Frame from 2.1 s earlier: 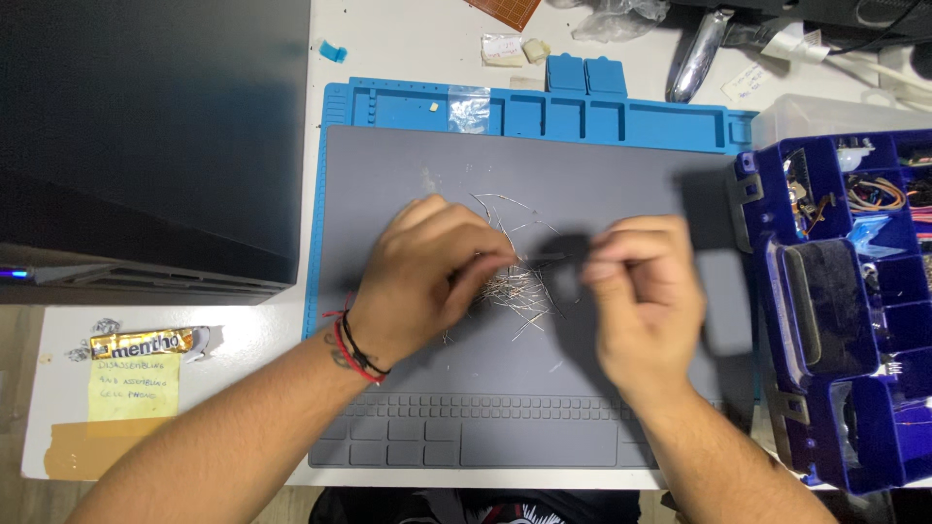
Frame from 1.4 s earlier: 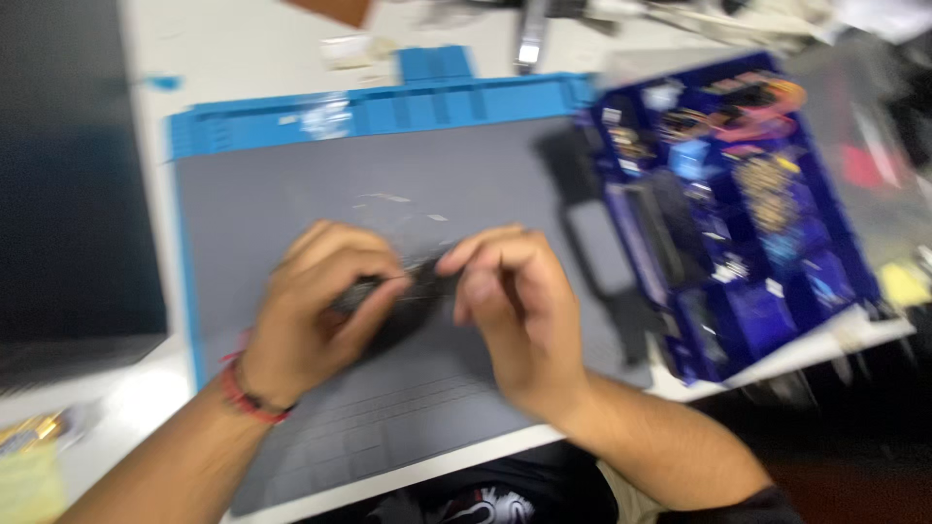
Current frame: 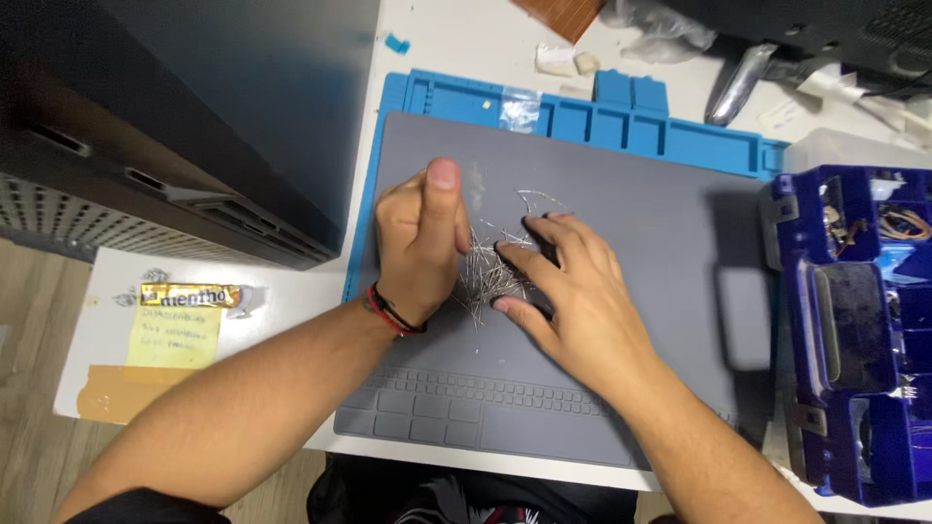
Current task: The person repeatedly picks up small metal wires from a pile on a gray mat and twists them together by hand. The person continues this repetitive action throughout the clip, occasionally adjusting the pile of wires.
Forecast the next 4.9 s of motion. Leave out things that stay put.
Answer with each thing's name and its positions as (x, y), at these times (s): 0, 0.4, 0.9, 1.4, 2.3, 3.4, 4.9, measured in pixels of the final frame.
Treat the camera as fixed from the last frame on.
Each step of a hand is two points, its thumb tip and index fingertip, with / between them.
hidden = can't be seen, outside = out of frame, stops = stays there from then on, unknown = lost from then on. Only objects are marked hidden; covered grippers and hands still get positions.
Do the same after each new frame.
pile of thin metal wires: (491, 272) (497, 271) (554, 277) stops
thin wire resistor: hidden (520, 269) (575, 258) (573, 259) (573, 246) (573, 266) (580, 264)
left hand: (442, 169)/(464, 255) (481, 178)/(484, 258) (566, 260)/(573, 250) (566, 256)/(577, 260) (563, 246)/(573, 248) (575, 265)/(576, 259) (573, 259)/(570, 256)
right hand: (500, 304)/(507, 251) (530, 270)/(530, 269) (590, 250)/(592, 246) (575, 255)/(576, 244) (686, 234)/(675, 241) (564, 267)/(575, 269) (583, 264)/(585, 264)

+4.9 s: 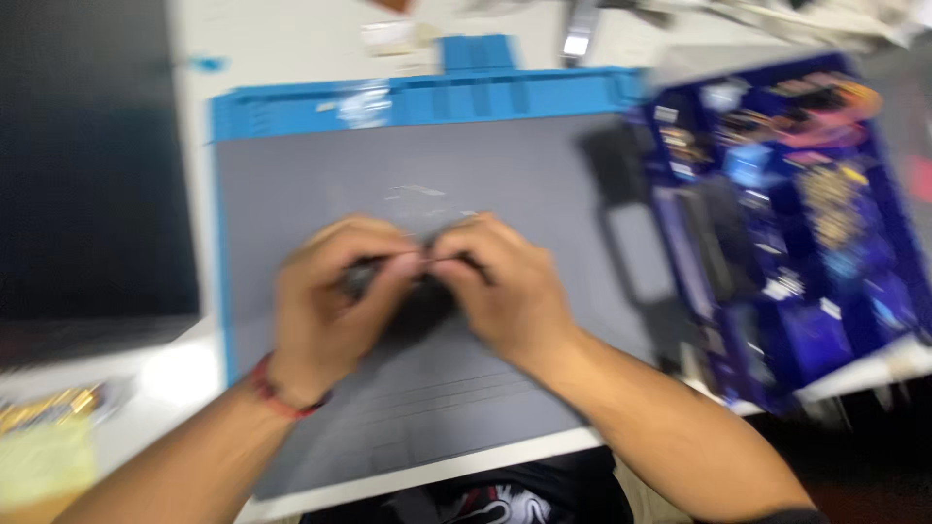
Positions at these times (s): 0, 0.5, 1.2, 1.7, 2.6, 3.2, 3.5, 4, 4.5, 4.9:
pile of thin metal wires: (420, 275) (420, 275) (420, 275) (395, 277) hidden hidden (433, 263) stops
thin wire resistor: (427, 259) (721, 361) hidden hidden hidden hidden hidden hidden hidden hidden
left hand: (415, 258)/(413, 255) (362, 239)/(353, 242) (305, 248)/(311, 249) (284, 245)/(348, 264) (430, 272)/(434, 270) (432, 270)/(430, 270) (416, 262)/(415, 266) (440, 280)/(442, 262) (413, 260)/(406, 240) (429, 280)/(440, 255)
right hand: (431, 258)/(435, 257) (746, 362)/(753, 344) (768, 303)/(768, 269) (423, 291)/(425, 243) (457, 259)/(456, 264) (450, 267)/(452, 265) (448, 267)/(455, 263) (453, 266)/(457, 263) (458, 265)/(470, 256) (454, 268)/(461, 261)

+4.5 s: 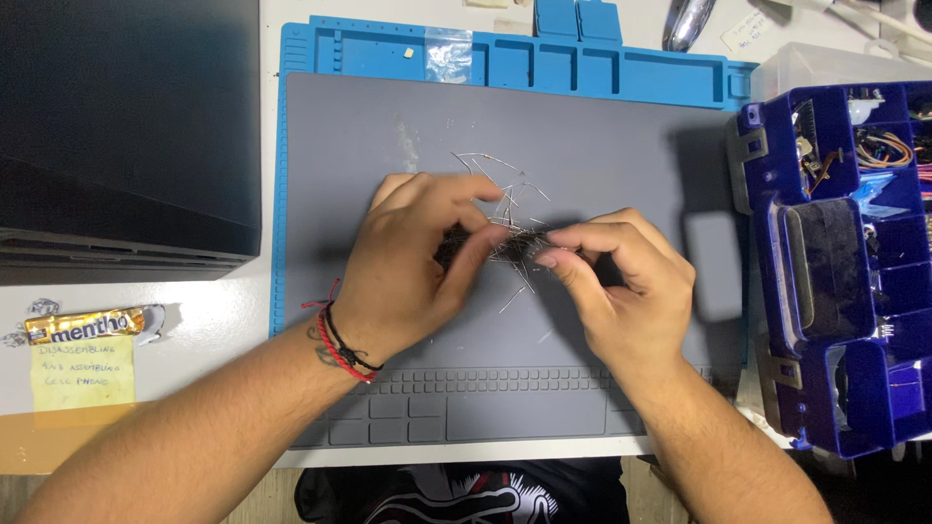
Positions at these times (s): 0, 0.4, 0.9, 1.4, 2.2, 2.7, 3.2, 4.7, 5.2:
thin wire resistor: (539, 245) (530, 247) (531, 251) (533, 259) (498, 195) (535, 275) outside hidden hidden
left hand: (498, 231)/(496, 209) (513, 257)/(531, 232) (516, 252)/(522, 254) (514, 255)/(524, 263) (472, 205)/(471, 215) (528, 276)/(538, 268) (509, 250)/(527, 246) (532, 289)/(533, 282) (537, 292)/(538, 287)
right hand: (540, 247)/(556, 240) (535, 249)/(545, 243) (528, 252)/(542, 250) (533, 255)/(546, 259) (589, 224)/(605, 227) (530, 294)/(533, 279) outside (546, 293)/(556, 288) (552, 291)/(557, 291)

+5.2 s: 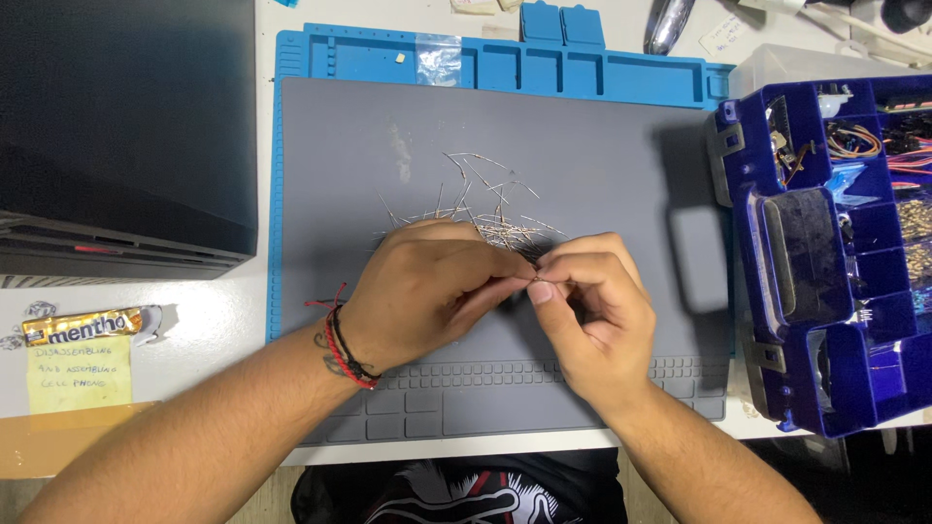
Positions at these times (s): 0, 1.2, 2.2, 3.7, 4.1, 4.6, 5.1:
thin wire resistor: (534, 278) (540, 284) (548, 288) (551, 306) (692, 414) hidden hidden
left hand: (526, 281)/(527, 277) (528, 288)/(529, 288) (539, 310)/(539, 291) (535, 309)/(538, 305) (540, 332)/(544, 332) (527, 313)/(532, 301) (487, 248)/(482, 245)
right hand: (540, 281)/(546, 282) (555, 278)/(552, 279) (561, 282)/(555, 282) (554, 303)/(565, 305) (718, 415)/(742, 426) outside (546, 269)/(551, 239)

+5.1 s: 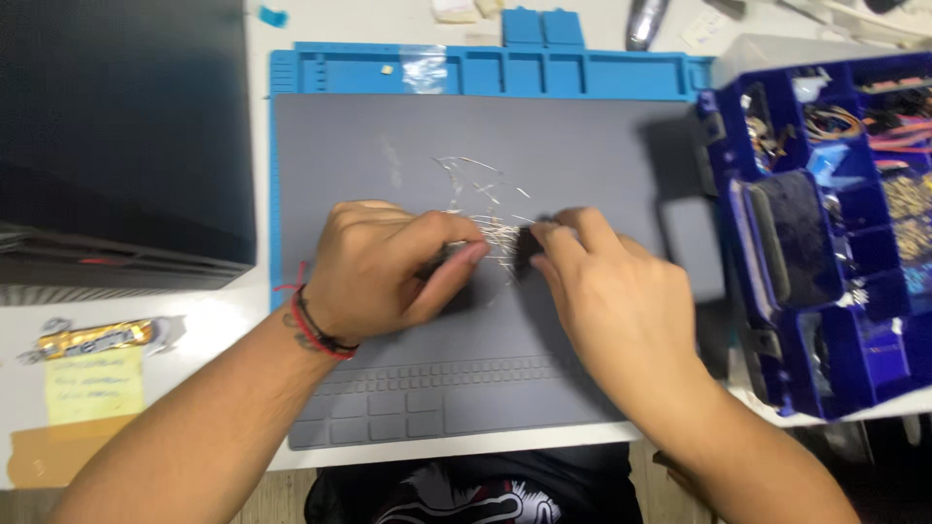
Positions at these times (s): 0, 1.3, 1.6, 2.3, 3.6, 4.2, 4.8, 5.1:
left hand: (478, 245)/(474, 243) (496, 237)/(499, 239) (504, 250)/(506, 249) (488, 240)/(499, 246) (495, 240)/(495, 236) (469, 214)/(463, 232) (453, 198)/(423, 245) (475, 218)/(451, 253)
right hand: (542, 266)/(545, 236) (529, 245)/(532, 237) (529, 248)/(533, 244) (547, 240)/(551, 241) (907, 451)/(891, 400) (800, 348)/(790, 315) (495, 271)/(510, 248) (510, 252)/(524, 252)

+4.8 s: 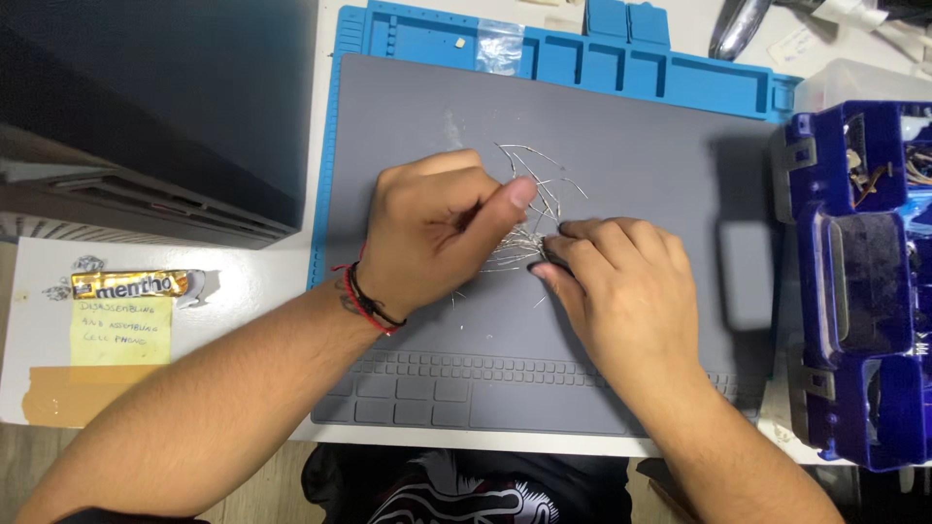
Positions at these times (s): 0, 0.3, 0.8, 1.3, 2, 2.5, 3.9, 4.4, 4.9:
pile of thin metal wires: (507, 240) (507, 240) (507, 240) (507, 240) (507, 240) (507, 240) (507, 240) (530, 248) (538, 245)
thin wire resistor: hidden (548, 247) (566, 237) (580, 250) (587, 248) (591, 268) hidden hidden hidden
left hand: (523, 189)/(479, 233) (540, 212)/(506, 245) (563, 243)/(569, 224) (558, 237)/(576, 251) (564, 247)/(580, 247) (574, 269)/(595, 255) (567, 276)/(570, 269) (546, 257)/(542, 262) (559, 245)/(558, 247)
right hand: (537, 267)/(555, 245) (555, 250)/(571, 252) (590, 236)/(593, 244) (590, 249)/(594, 244) (634, 243)/(638, 238) (597, 261)/(606, 266) unknown

